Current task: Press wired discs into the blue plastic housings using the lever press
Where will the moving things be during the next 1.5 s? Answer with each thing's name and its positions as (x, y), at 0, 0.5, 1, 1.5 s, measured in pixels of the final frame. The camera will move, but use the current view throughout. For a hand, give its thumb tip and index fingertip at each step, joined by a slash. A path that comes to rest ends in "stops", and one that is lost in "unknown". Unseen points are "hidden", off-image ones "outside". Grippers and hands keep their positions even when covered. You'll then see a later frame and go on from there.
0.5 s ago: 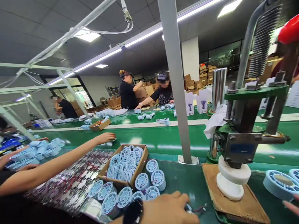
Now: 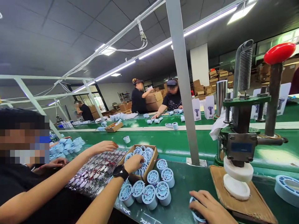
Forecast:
blue housing with wired disc: (198, 210) outside outside outside
blue spoked ring cover: hidden (152, 154) (198, 209) (224, 219)
left hand: (145, 162)/(143, 162) (148, 152)/(149, 151) (193, 209)/(192, 192) outside/(218, 195)
right hand: outside/(189, 209) outside/(216, 219) outside/(227, 214) outside/(226, 207)

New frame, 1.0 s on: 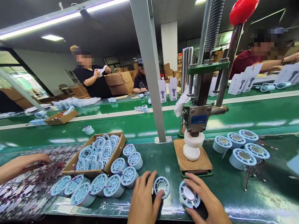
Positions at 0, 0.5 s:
blue housing with wired disc: (190, 194) (182, 193)
blue spoked ring cover: (162, 187) (181, 189)
left hand: (158, 189)/(157, 173) (186, 201)/(177, 171)

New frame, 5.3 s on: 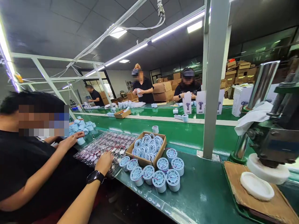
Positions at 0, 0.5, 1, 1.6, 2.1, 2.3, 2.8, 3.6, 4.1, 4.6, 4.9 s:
blue plastic housing: (178, 166) (178, 165) (220, 209) (216, 208) (218, 209) (220, 212) (221, 212) (222, 214) (223, 214) (220, 211) (219, 209)
metal disc with wires: hidden (96, 156) (141, 171) (233, 201) (226, 204) (227, 207) (227, 207) (227, 208) (228, 206) stops
left hand: (115, 155)/(113, 157) (97, 146)/(99, 150) unknown

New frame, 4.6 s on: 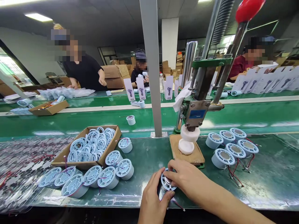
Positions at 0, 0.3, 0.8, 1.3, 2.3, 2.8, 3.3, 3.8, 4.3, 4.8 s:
blue plastic housing: (168, 181) (169, 181) (168, 180) (169, 182) (165, 159) (157, 169) (166, 175) (178, 182) (170, 183) (169, 183)
metal disc with wires: (168, 179) (169, 178) (168, 178) (169, 179) (166, 155) (158, 166) (167, 172) (178, 179) (169, 180) (169, 180)
blue spoked ring cover: hidden hidden hidden hidden hidden hidden hidden (156, 183) (170, 180) (169, 181)
press lever with red knob: (249, 9) (249, 9) (249, 9) (243, 13) (231, 21) (248, 7) stops
left hand: (168, 190)/(165, 169) (168, 191)/(163, 169) (166, 190)/(158, 164) (168, 191)/(163, 172) (169, 167)/(166, 150) (100, 145)/(102, 143) (99, 141)/(96, 144) (155, 181)/(169, 177) (166, 189)/(161, 161) (167, 191)/(160, 165)
right hand: (171, 181)/(167, 178) (163, 162)/(167, 171) (176, 145)/(177, 153) unknown

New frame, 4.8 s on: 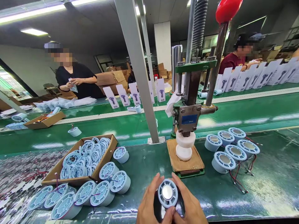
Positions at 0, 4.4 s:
right hand: (176, 204)/(171, 177) (159, 184)/(149, 174)

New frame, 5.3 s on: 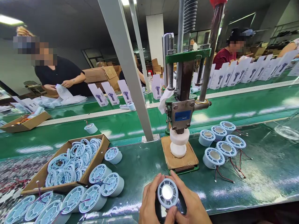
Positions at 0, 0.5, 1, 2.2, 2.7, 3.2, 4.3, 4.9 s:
blue housing with wired disc: (168, 195) (167, 191) (159, 179) (176, 150) (176, 150) (176, 150) (211, 163) (224, 156)
blue spoked ring cover: (168, 192) (168, 190) (161, 178) hidden hidden hidden (212, 161) (226, 152)
blue housing with wired disc: (91, 128) (91, 128) (91, 128) (91, 128) (110, 127) (127, 127) (153, 170) (149, 167)
press lever with red knob: (218, 2) (218, 2) (218, 2) hidden outside outside outside outside
left hand: (167, 204)/(159, 177) (162, 199)/(162, 176) (164, 184)/(158, 165) (131, 135)/(126, 121) unknown

